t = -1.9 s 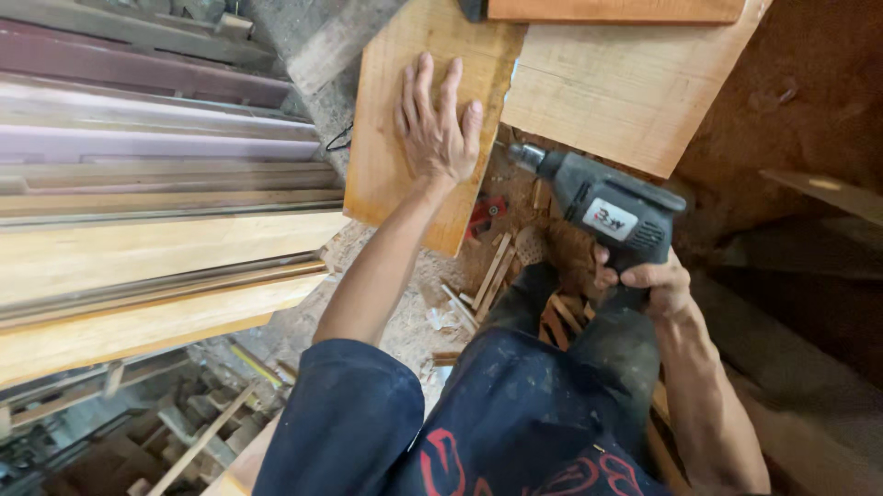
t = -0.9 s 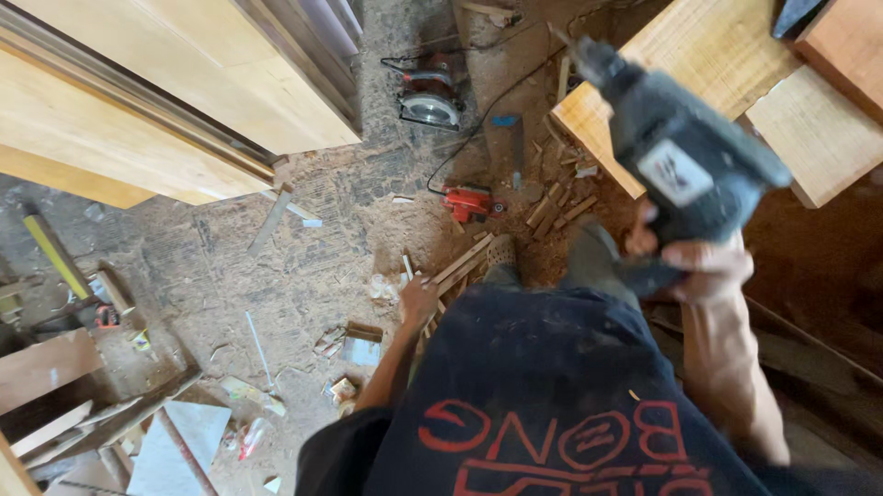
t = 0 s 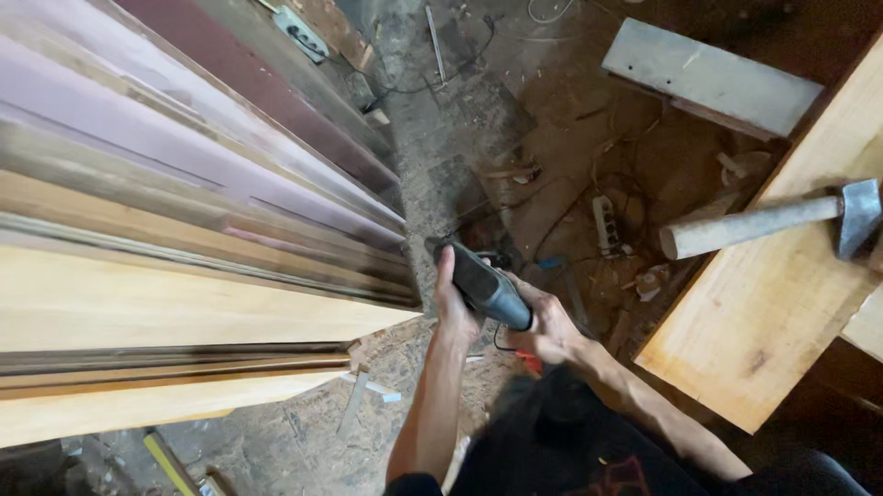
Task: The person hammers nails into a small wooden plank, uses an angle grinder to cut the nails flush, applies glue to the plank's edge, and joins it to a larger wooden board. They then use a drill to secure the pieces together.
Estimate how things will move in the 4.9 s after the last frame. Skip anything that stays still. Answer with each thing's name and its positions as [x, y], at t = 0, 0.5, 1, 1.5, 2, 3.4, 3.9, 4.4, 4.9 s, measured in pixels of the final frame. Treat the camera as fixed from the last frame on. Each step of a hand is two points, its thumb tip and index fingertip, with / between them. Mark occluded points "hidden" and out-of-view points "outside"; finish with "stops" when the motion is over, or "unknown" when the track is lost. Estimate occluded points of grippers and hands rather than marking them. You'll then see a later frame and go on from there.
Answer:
dark gray electric drill: [487, 288] [494, 161] [491, 32] [526, 57] [604, 81] outside hidden hidden hidden
wooden-handled hatchet hammer: [786, 219] [786, 219] [786, 219] [786, 219] [786, 219] [786, 219] [755, 188] [724, 170] [764, 164]
left hand: [444, 254]/[473, 252] [469, 115]/[499, 104] [467, 25]/[474, 43] [482, 40]/[483, 55] [469, 73]/[468, 83] [511, 16]/[510, 32] [618, 108]/[615, 118] [640, 135]/[632, 146] [707, 167]/[697, 177]
right hand: [511, 332]/[500, 270] [498, 212]/[523, 141] [468, 45]/[509, 43] [506, 72]/[528, 65] [582, 88]/[606, 77] [555, 59]/[562, 60] [680, 196]/[695, 226] [638, 212]/[674, 226] [711, 217]/[746, 225]

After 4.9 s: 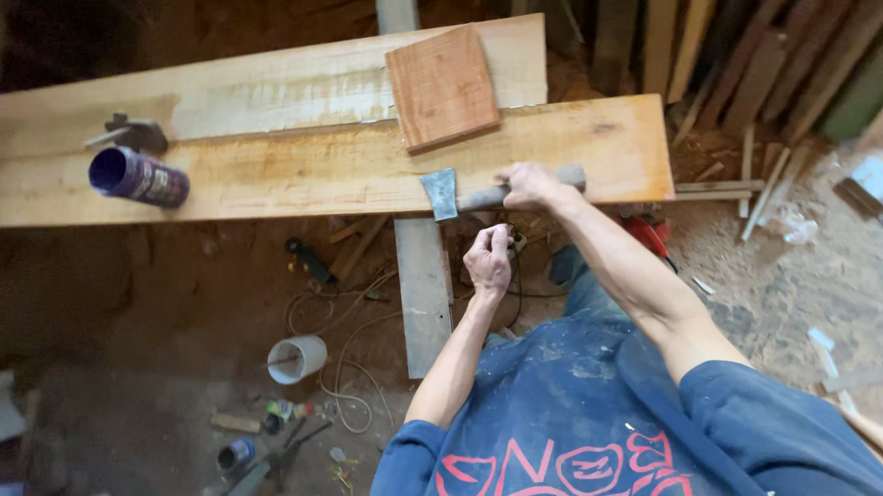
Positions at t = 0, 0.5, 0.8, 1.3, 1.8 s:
wooden-handled hatchet hammer: [483, 197] [500, 169] stops
small reddish wooden plank: [443, 88] [436, 90] [434, 101] [443, 74] [400, 118]
left hand: [500, 227]/[504, 226] [457, 138]/[459, 150] [440, 145]/[450, 156] [488, 114]/[484, 127] [517, 63]/[483, 26]
right hand: [509, 195]/[498, 171] [490, 137]/[490, 133] [479, 132]/[486, 138] [489, 99]/[483, 96] [501, 90]/[491, 87]

